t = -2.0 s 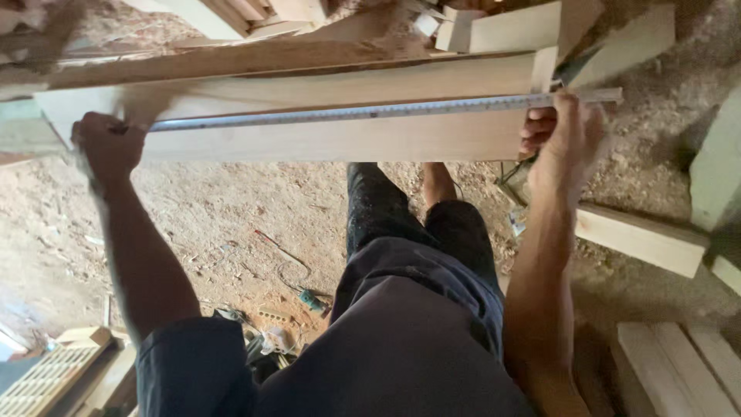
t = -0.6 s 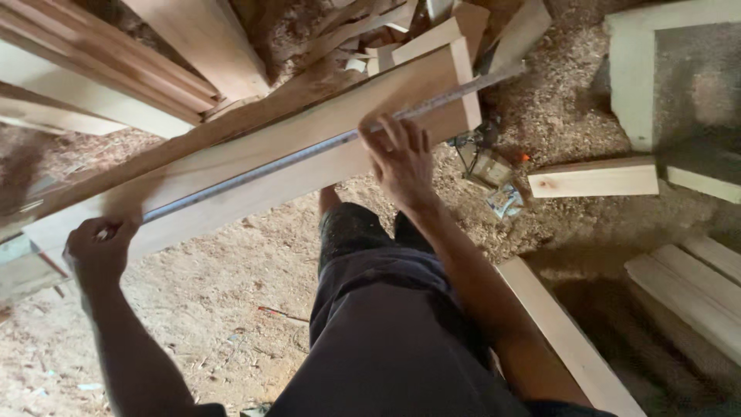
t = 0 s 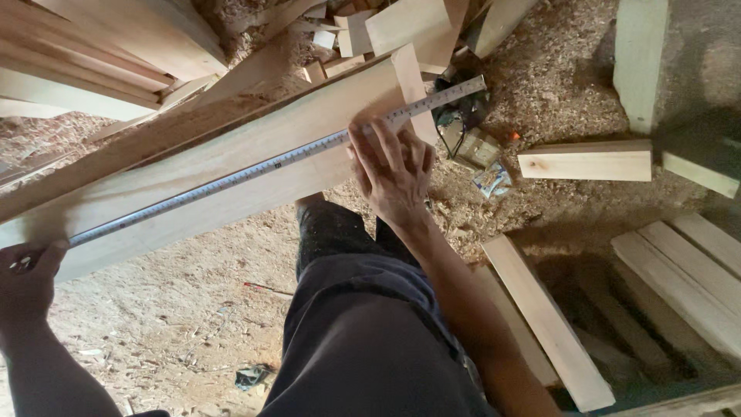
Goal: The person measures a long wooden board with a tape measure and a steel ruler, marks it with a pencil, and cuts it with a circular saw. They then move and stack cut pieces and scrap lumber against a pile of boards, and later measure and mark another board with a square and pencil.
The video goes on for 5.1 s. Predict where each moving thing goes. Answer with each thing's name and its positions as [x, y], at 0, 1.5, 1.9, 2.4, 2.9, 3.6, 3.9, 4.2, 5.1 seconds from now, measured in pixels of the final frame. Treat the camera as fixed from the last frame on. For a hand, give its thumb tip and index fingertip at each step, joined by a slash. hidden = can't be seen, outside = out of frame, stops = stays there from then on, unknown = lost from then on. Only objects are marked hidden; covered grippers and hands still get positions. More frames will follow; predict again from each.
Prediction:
red tape measure: [25, 262] [1, 273] outside [47, 252] [97, 215] [128, 201] [135, 202] [136, 212] [140, 220]
dark pencil: hidden hidden hidden hidden hidden [251, 143] [233, 168] [230, 167] [239, 176]
left hand: [66, 243]/[61, 252] [44, 257]/[39, 263] [45, 258]/[39, 263] [82, 232]/[60, 236] [126, 206]/[107, 211] [153, 193]/[133, 201] [159, 196]/[140, 201] [154, 205]/[137, 210] [158, 213]/[139, 219]
right hand: [353, 151]/[353, 126] [344, 163]/[339, 142] [347, 164]/[341, 141] [404, 186]/[408, 166] outside [220, 164]/[231, 162] [205, 177]/[207, 170] [202, 180]/[207, 176] [213, 188]/[215, 182]

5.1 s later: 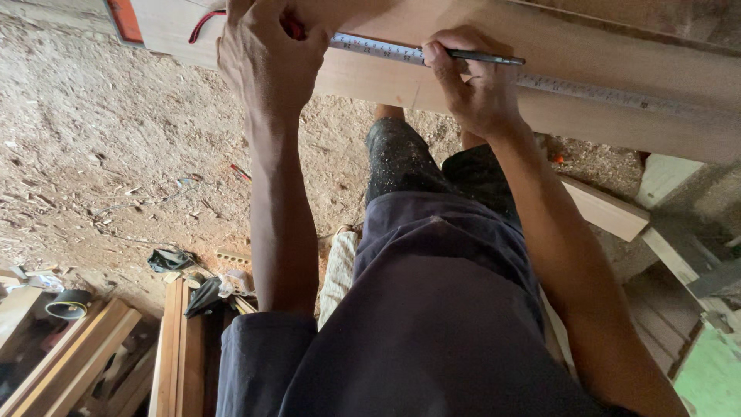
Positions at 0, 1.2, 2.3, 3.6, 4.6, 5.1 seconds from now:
red tape measure: [291, 27] [292, 28] [281, 16] [291, 44] [282, 73] [282, 69]
dark pencil: [477, 56] [484, 46] [426, 103] [440, 106] [429, 126] [434, 122]
left hand: [314, 33]/[295, 25] [311, 32]/[296, 25] [310, 26]/[289, 19] [316, 38]/[295, 34] [314, 62]/[295, 59] [313, 57]/[294, 55]
right hand: [432, 49]/[432, 44] [440, 43]/[434, 38] [418, 104]/[414, 74] [429, 88]/[427, 70] [413, 104]/[418, 113] [417, 107]/[424, 100]

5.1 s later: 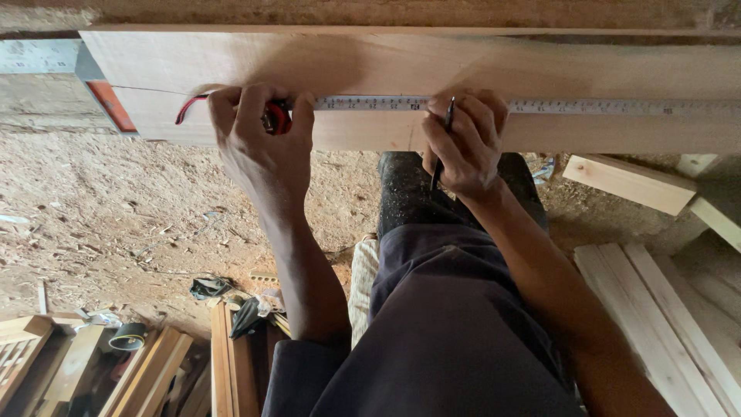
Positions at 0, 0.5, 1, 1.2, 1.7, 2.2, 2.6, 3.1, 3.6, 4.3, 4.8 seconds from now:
red tape measure: [274, 117] [274, 117] [275, 116] [274, 114] [269, 93] [242, 45] [299, 127] [234, 153] outside [25, 66] [25, 66]
dark pencil: [442, 144] [436, 145] [436, 144] [437, 141] [430, 128] [411, 99] hidden hidden hidden hidden [398, 121]
steel try square with orange handle: [64, 60] [64, 60] [64, 60] [64, 60] [64, 60] [64, 60] [64, 60] [64, 60] [64, 60] outside [191, 38]
left hand: [305, 98]/[284, 100] [304, 101]/[284, 101] [304, 101]/[284, 100] [304, 98]/[282, 98] [297, 85]/[277, 83] [267, 39]/[247, 34] [321, 126]/[319, 125] [240, 141]/[229, 130] outside outside [271, 75]/[253, 51]
right hand: [422, 130]/[428, 121] [412, 133]/[417, 125] [414, 130]/[421, 126] [416, 131]/[420, 126] [414, 118]/[418, 110] [403, 97]/[399, 79] [490, 165]/[488, 156] [474, 160]/[479, 152] [449, 110]/[457, 96] [420, 136]/[424, 122] [377, 112]/[368, 106]

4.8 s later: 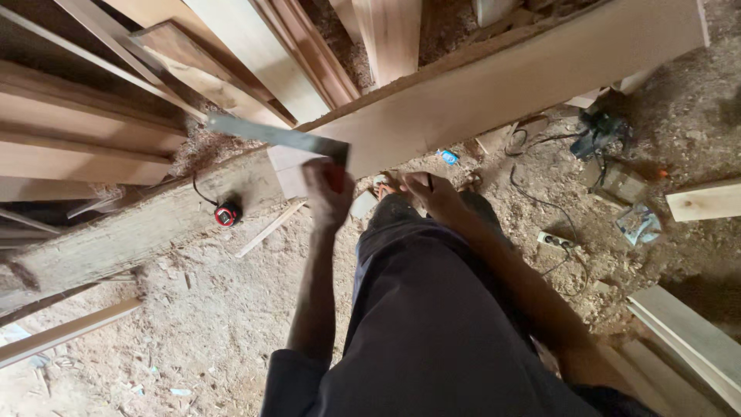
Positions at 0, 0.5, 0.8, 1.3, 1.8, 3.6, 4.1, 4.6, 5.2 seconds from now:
dark pencil: [430, 182] [442, 164] [434, 159] [432, 163] [437, 160] hidden hidden hidden hidden
steel try square with orange handle: [301, 141] [395, 121] [403, 116] [404, 118] [403, 116] [244, 161] [222, 172] [242, 173] [242, 173]
long pale wooden board: [492, 93] [492, 93] [492, 93] [492, 93] [492, 93] [492, 93] [492, 93] [511, 102] [569, 68]
left hand: [343, 176]/[331, 162] [413, 192]/[412, 164] [394, 195]/[405, 146] [395, 195]/[407, 155] [395, 197]/[408, 155] [292, 188]/[270, 177] [303, 162]/[278, 155] [451, 141]/[447, 113] [550, 82]/[534, 41]
right hand: [412, 180]/[407, 182] [419, 165]/[414, 175] [414, 162]/[416, 167] [415, 168]/[417, 172] [427, 163]/[429, 166] unknown

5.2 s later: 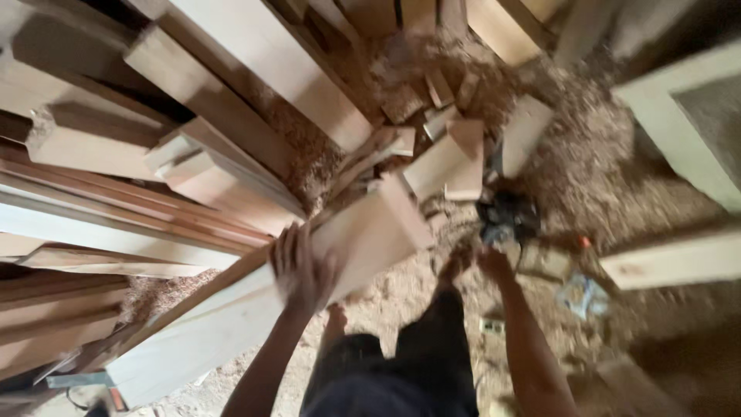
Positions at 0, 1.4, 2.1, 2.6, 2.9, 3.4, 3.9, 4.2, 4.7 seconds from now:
long pale wooden board: [272, 299] [250, 307] [292, 278] [344, 238] [350, 231] [431, 179] [430, 188] [419, 190] [419, 190]
black circular saw: [507, 217] [529, 252] [537, 285] [540, 286] [563, 294] [547, 297] [462, 312] [438, 304] [428, 302]
left hand: [333, 255]/[304, 226] [317, 256]/[294, 234] [250, 349]/[212, 301] [277, 325]/[234, 275] [279, 309]/[226, 270] [309, 269]/[269, 239] [293, 271]/[261, 249] [289, 267]/[260, 248] [287, 269]/[260, 250]
right hand: [473, 239]/[481, 237] [501, 272]/[495, 249] [495, 315]/[509, 272] [497, 320]/[514, 274] [519, 326]/[535, 278] [533, 347]/[543, 311] [487, 388]/[489, 381] [461, 371]/[461, 362] [446, 364]/[449, 349]

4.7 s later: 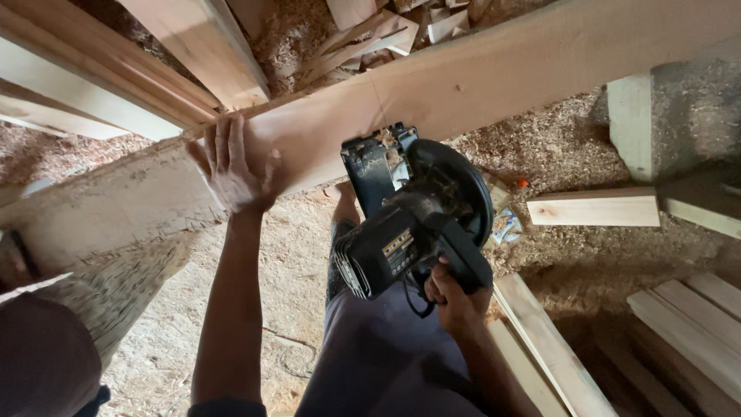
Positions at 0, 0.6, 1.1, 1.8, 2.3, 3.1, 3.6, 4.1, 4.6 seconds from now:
black circular saw: [417, 214] [417, 216] [417, 214] [415, 207] [411, 201] [407, 189] [403, 182] [400, 173] [397, 165]
left hand: [273, 147]/[236, 116] [275, 152]/[238, 120] [275, 152]/[239, 120] [275, 152]/[240, 120] [276, 154]/[241, 123] [277, 157]/[243, 128] [278, 160]/[242, 131] stops
right hand: [437, 272]/[444, 259] [438, 274]/[444, 258] [438, 272]/[443, 257] [437, 265]/[443, 257] [433, 257]/[439, 249] [429, 246]/[434, 236] [424, 238]/[432, 230] [423, 230]/[430, 221] [419, 220]/[426, 212]

